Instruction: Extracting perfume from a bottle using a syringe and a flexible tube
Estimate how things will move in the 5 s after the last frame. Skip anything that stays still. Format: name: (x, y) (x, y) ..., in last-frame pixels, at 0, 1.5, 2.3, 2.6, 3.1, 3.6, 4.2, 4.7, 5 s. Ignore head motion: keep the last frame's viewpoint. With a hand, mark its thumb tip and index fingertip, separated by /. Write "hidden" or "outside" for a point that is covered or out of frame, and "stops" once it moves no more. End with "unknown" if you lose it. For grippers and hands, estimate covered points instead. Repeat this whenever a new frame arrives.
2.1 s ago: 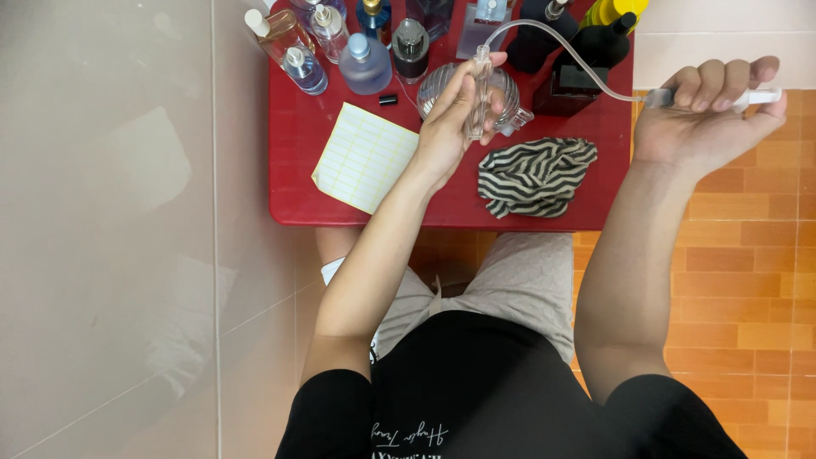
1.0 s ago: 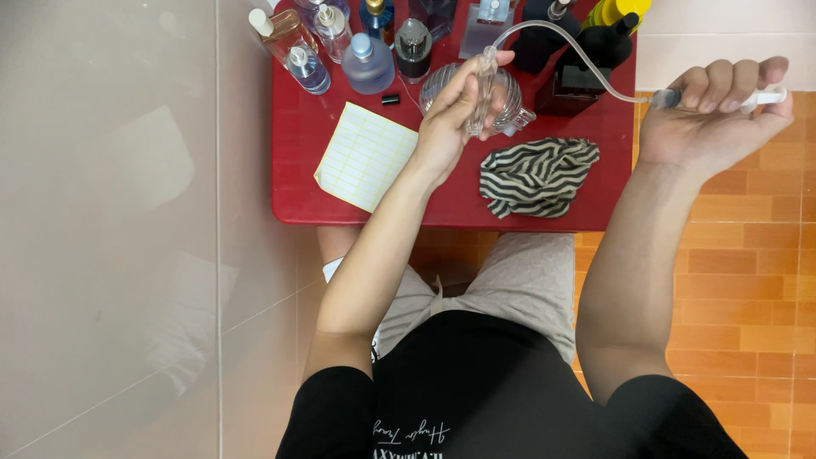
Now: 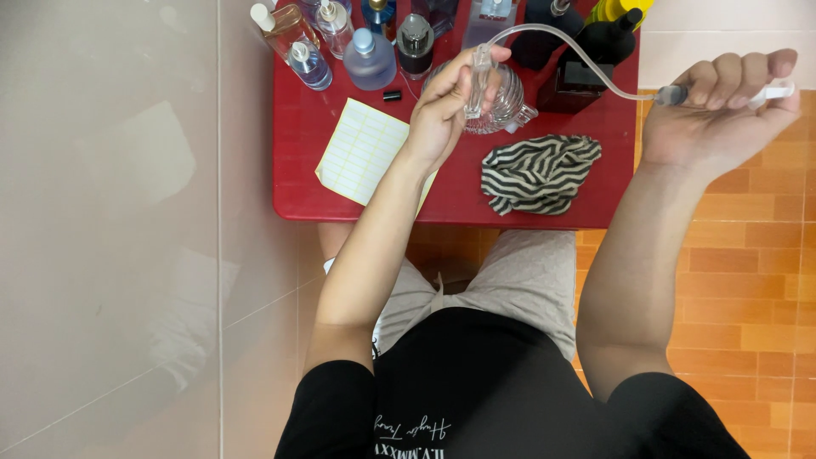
plastic syringe with flexible tube: (718, 94) (696, 98) (698, 95) (697, 97) (704, 94) (713, 70) (725, 48) stops
small clear glass vial: (478, 85) (481, 94) (480, 92) (479, 92) (479, 91) (476, 118) (472, 140) (472, 148) (471, 149)
left hand: (468, 68)/(506, 52) (468, 86)/(502, 79) (468, 81)/(502, 67) (468, 78)/(501, 66) (467, 79)/(499, 68) (470, 118)/(486, 101) (468, 142)/(478, 130) (467, 150)/(480, 138) (466, 152)/(479, 140)
right hand: (777, 76)/(772, 78) (747, 81)/(739, 85) (749, 79)/(747, 84) (748, 78)/(748, 83) (757, 80)/(753, 82) (789, 69)/(763, 64) (808, 42)/(775, 39) outside/(788, 35) outside/(783, 37)

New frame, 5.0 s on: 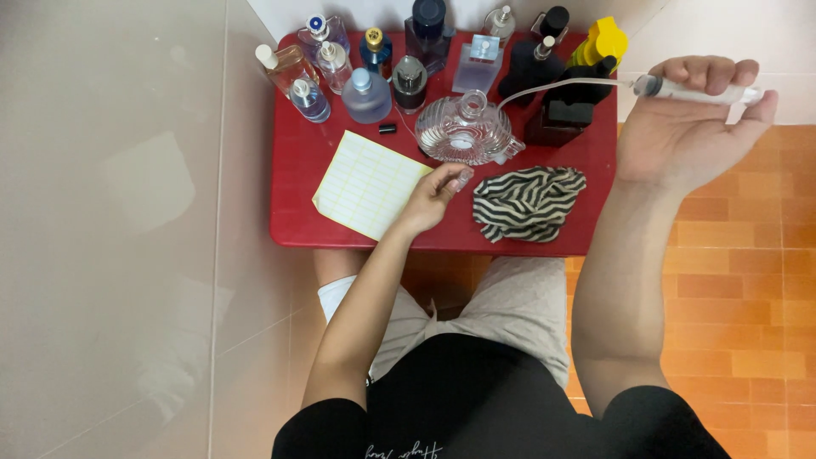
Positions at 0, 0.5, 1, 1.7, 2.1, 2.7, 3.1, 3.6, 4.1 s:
plastic syringe with flexible tube: (691, 91) (687, 93) (685, 92) (687, 93) (686, 92) (684, 91) (683, 96) (679, 103) (674, 108)
left hand: (458, 181)/(470, 171) (453, 184)/(468, 166) (441, 176)/(458, 158) (489, 147)/(496, 116) (518, 133)/(517, 95) (512, 130)/(513, 124) (473, 86)/(481, 78) (436, 80)/(469, 66) (466, 83)/(480, 80)
right hand: (768, 90)/(738, 86) (762, 92)/(733, 88) (754, 91)/(725, 88) (759, 89)/(729, 89) (759, 86)/(729, 86) (758, 88)/(728, 86) (756, 91)/(725, 91) (750, 94)/(721, 95) (742, 94)/(718, 95)

